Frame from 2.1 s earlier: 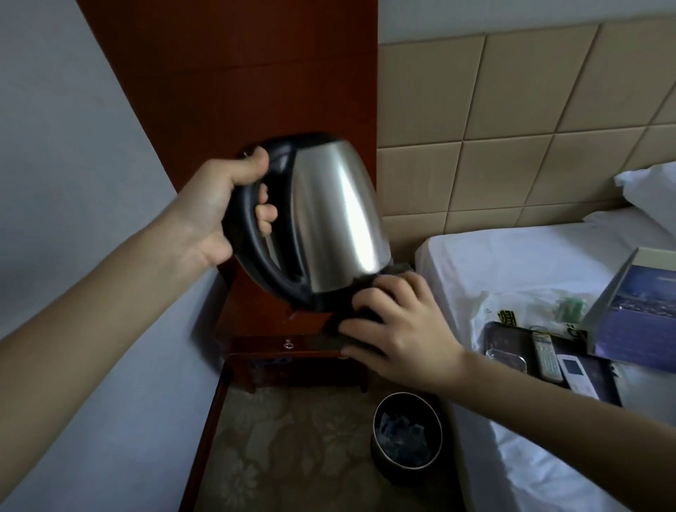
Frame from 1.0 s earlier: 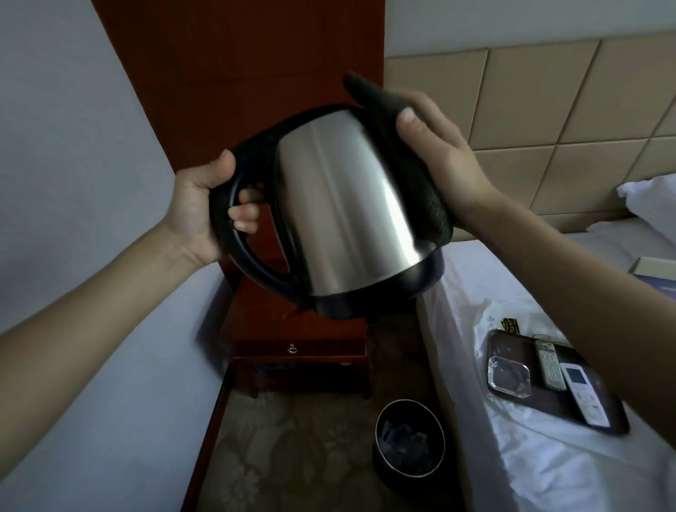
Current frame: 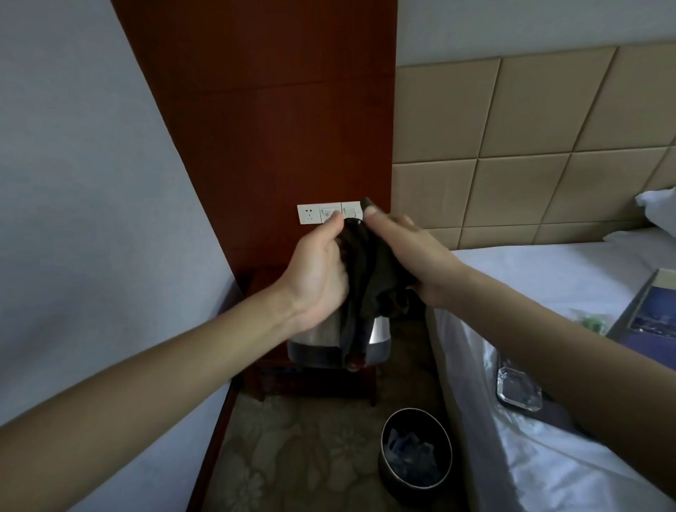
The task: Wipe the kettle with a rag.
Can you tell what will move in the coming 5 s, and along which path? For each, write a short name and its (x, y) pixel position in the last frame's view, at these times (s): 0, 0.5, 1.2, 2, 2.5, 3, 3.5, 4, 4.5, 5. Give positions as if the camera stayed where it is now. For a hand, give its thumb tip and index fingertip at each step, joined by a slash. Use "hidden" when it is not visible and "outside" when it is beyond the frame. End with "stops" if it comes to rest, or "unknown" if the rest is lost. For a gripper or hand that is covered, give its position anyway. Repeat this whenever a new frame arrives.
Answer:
stainless steel kettle with black handle: (340, 306) (367, 302) (362, 270) (349, 302) (336, 295) (328, 277) (345, 255) (322, 257) (323, 252) (332, 212)
dark green rag: (378, 269) (412, 270) (440, 214) (407, 219) (410, 234) (419, 261) (422, 214) (344, 222) (344, 225) (339, 220)
left hand: (347, 213)/(390, 225) (363, 272)/(380, 260) (307, 221)/(325, 217) (367, 259)/(366, 241) (368, 248)/(352, 235) (348, 212)/(328, 210) (337, 198)/(324, 204) (321, 187)/(318, 186) (318, 187)/(312, 191) (297, 160)/(288, 173)
right hand: (360, 212)/(367, 224) (384, 261)/(387, 228) (432, 236)/(409, 190) (392, 249)/(392, 198) (399, 195)/(383, 194) (416, 211)/(400, 209) (387, 194)/(395, 160) (343, 233)/(326, 204) (352, 238)/(338, 207) (345, 238)/(333, 199)

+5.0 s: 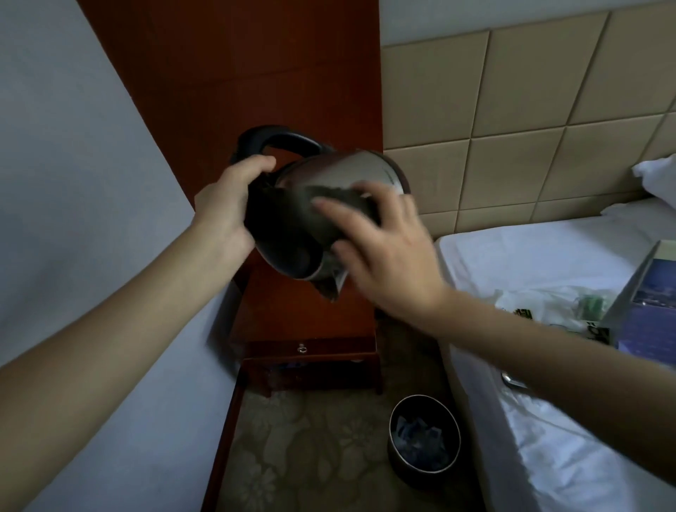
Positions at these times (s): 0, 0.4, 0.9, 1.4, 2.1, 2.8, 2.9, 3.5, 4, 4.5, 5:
stainless steel kettle with black handle: (322, 206) (314, 206) (310, 204) (322, 179) (324, 246) (324, 270) (324, 282) (331, 313) (319, 265) (332, 266) (338, 259)
dark green rag: (330, 214) (334, 201) (351, 196) (390, 198) (370, 197) (417, 303) (433, 281) (414, 282) (356, 260) (363, 268) (371, 265)
left hand: (280, 153)/(273, 168) (264, 156)/(273, 167) (257, 161)/(261, 170) (267, 144)/(271, 158) (274, 190)/(276, 198) (313, 224)/(307, 219) (331, 244)/(325, 233) (342, 272)/(340, 270) (329, 241)/(329, 240) (342, 245)/(347, 238) (327, 256)/(329, 236)
right hand: (336, 234)/(322, 192) (324, 223)/(313, 178) (343, 227)/(348, 176) (383, 201)/(410, 166) (376, 206)/(359, 174) (408, 297)/(398, 275) (414, 263)/(406, 246) (374, 270)/(349, 254) (340, 245)/(341, 234) (356, 256)/(357, 246) (364, 254)/(366, 242)

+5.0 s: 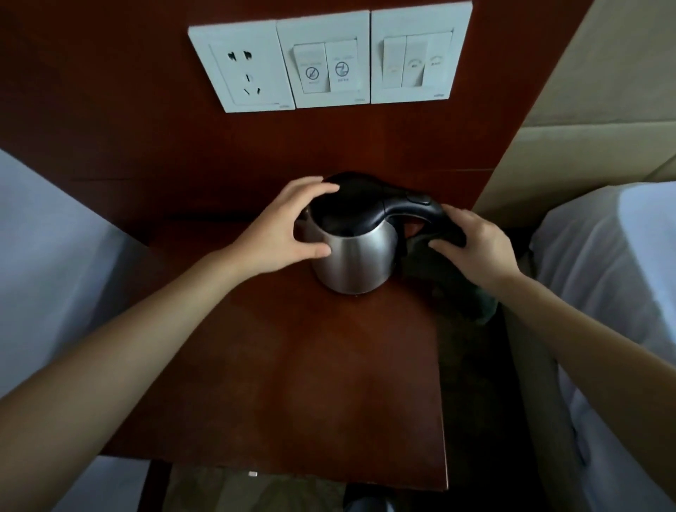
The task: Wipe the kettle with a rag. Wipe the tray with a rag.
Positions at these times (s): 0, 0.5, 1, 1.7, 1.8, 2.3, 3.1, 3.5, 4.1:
dark green rag: (449, 274) (590, 421) outside outside outside outside outside outside outside
left hand: (328, 251)/(337, 187) (467, 332)/(483, 324) outside outside outside outside outside outside outside
right hand: (432, 239)/(441, 201) (548, 392)/(547, 350) outside outside outside outside outside outside outside

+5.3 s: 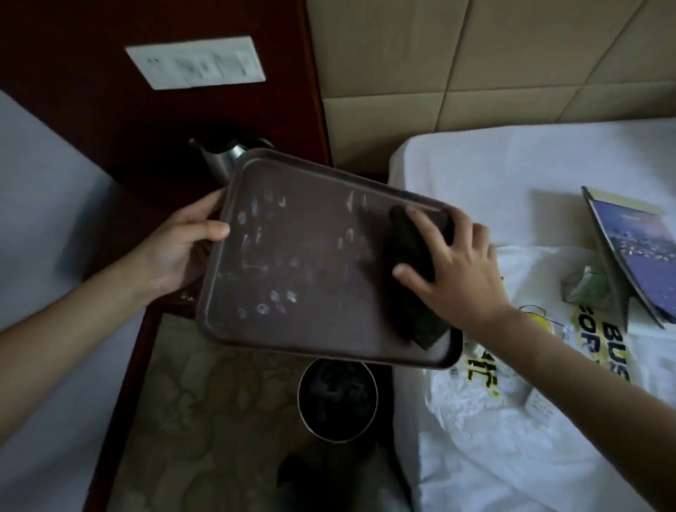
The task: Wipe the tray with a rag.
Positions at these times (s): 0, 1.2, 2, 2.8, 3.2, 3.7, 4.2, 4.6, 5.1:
dark green rag: (417, 277) (47, 291) outside outside (14, 332) outside outside (78, 360) (30, 391)
brown rectangular tray: (330, 264) outside outside outside outside outside outside outside outside
left hand: (231, 232)/(255, 189) outside outside outside outside outside outside outside unknown
right hand: (396, 260)/(416, 204) (11, 271)/outside outside outside outside outside outside (12, 336)/(19, 218) outside

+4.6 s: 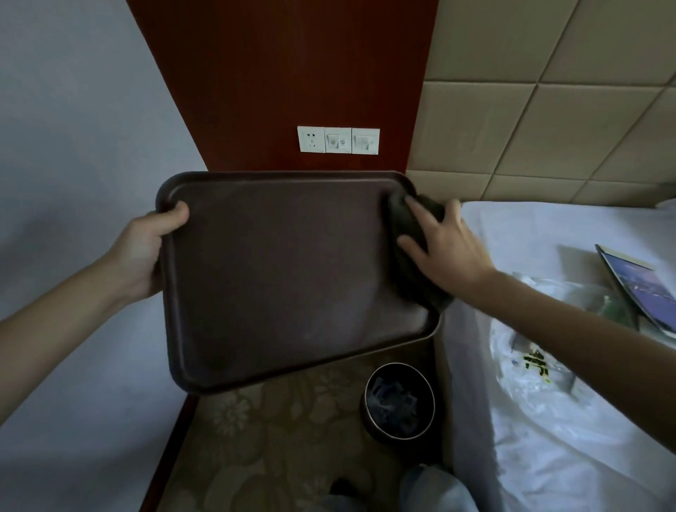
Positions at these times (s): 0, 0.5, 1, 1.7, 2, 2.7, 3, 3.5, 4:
dark green rag: (417, 248) (402, 256) (393, 244) (399, 244) (356, 257) (399, 200) (325, 308) (315, 167) (360, 298)
brown rectangular tray: (296, 274) (270, 261) (257, 254) (269, 234) (299, 231) (310, 198) (355, 203) (387, 254) (359, 231)
left hand: (192, 205)/(218, 217) (161, 186)/(192, 203) (135, 178)/(171, 192) (153, 156)/(193, 170) (188, 161)/(229, 173) (199, 138)/(237, 139) (232, 149)/(269, 156) (265, 148)/(324, 170) (238, 150)/(292, 165)
right hand: (400, 234)/(411, 191) (387, 242)/(390, 202) (374, 221)/(385, 187) (394, 241)/(391, 207) (357, 277)/(346, 235) (396, 209)/(390, 176) (326, 317)/(305, 303) (304, 174)/(310, 152) (361, 305)/(344, 292)

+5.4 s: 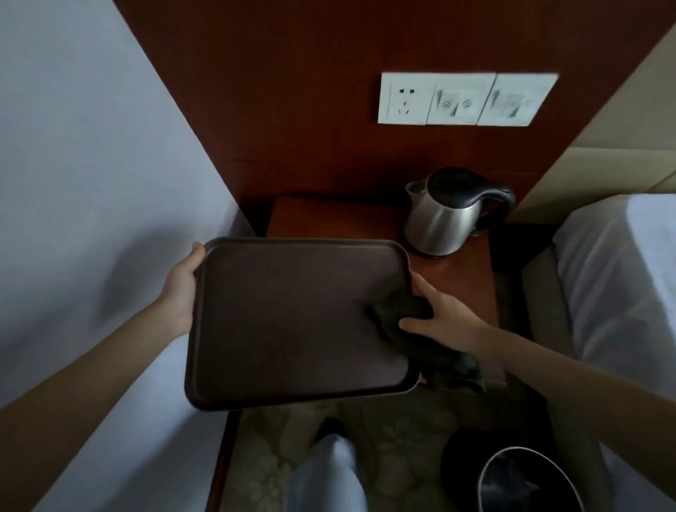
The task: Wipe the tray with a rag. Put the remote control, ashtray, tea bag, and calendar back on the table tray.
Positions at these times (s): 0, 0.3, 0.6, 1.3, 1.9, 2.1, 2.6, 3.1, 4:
dark green rag: (423, 336) (400, 288) (398, 277) (439, 285) (447, 318) (481, 318) stops
brown rectangular tray: (303, 320) (316, 268) (326, 256) (333, 254) (333, 254) (333, 254) hidden hidden hidden
beige TV remote control: outside outside outside outside outside outside outside outside (659, 379)
left hand: (201, 242)/(236, 255) (245, 222)/(256, 225) (276, 228)/(271, 213) (298, 279)/(299, 255) (361, 299)/(371, 293) (434, 320)/(446, 317) outside outside outside
right hand: (397, 321)/(406, 264) (383, 271)/(396, 235) (384, 262)/(390, 232) (436, 271)/(450, 254) (446, 309)/(448, 297) (511, 335)/(497, 308) outside outside outside

